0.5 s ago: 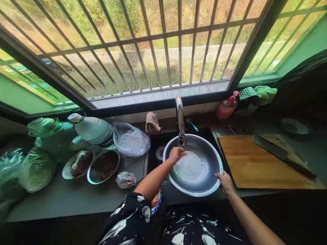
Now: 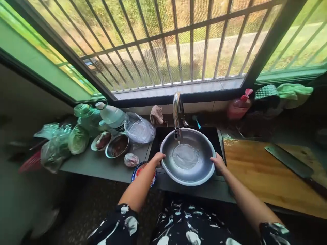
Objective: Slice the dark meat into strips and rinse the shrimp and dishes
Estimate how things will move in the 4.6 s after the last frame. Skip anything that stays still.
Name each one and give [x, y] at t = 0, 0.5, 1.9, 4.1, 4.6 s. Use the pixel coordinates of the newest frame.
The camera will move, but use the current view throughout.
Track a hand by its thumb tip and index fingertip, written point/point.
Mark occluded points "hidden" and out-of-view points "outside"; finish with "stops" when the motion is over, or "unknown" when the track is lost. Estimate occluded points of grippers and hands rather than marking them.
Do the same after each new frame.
large stainless steel basin: [188, 157] [193, 156] [177, 150] [186, 151] [195, 154]
left hand: [166, 157]/[166, 154] [179, 173]/[175, 168] [173, 170]/[163, 166] [175, 157]/[169, 152] [182, 168]/[181, 166]
right hand: [210, 159]/[210, 155] [180, 151]/[184, 144] [173, 161]/[171, 165] [194, 155]/[190, 152] [190, 167]/[186, 160]

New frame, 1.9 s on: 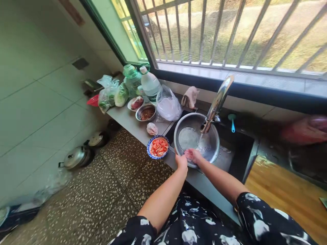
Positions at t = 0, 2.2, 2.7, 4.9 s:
large stainless steel basin: [197, 140] [205, 145] [215, 153] [204, 151]
left hand: [185, 155]/[178, 147] [193, 146]/[188, 138] [195, 158]/[194, 156] [181, 147]/[181, 147]
right hand: [188, 147]/[185, 150] [211, 153]/[209, 148] [202, 161]/[201, 153] [232, 154]/[230, 156]

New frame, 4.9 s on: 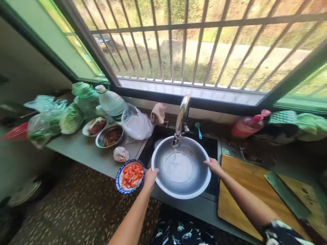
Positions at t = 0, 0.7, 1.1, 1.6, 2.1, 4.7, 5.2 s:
large stainless steel basin: [181, 167] [180, 170] [178, 168] [180, 170] [182, 172] [174, 155] [176, 157]
small brown scouring pad: hidden hidden [204, 145] [189, 149] [168, 157] [184, 178] [182, 180]
left hand: [158, 171]/[158, 170] [162, 186]/[162, 185] [164, 185]/[162, 185] [165, 187]/[161, 179] [165, 187]/[161, 177] [160, 157]/[157, 149] unknown
right hand: [205, 162]/[204, 164] [226, 129]/[225, 129] [210, 148]/[211, 146] [193, 155]/[194, 150] [170, 159]/[168, 152] [187, 183]/[180, 180] [186, 184]/[180, 179]

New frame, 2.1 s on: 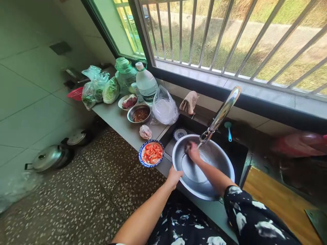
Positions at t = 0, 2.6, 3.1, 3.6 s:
large stainless steel basin: [203, 167] [197, 148] [199, 151] [201, 153]
small brown scouring pad: [188, 148] [202, 173] [200, 174] [198, 174]
left hand: [183, 175]/[180, 164] [183, 146]/[182, 137] unknown
right hand: [190, 150]/[190, 143] [204, 179]/[197, 173] [203, 180]/[198, 172] [199, 180]/[195, 174]

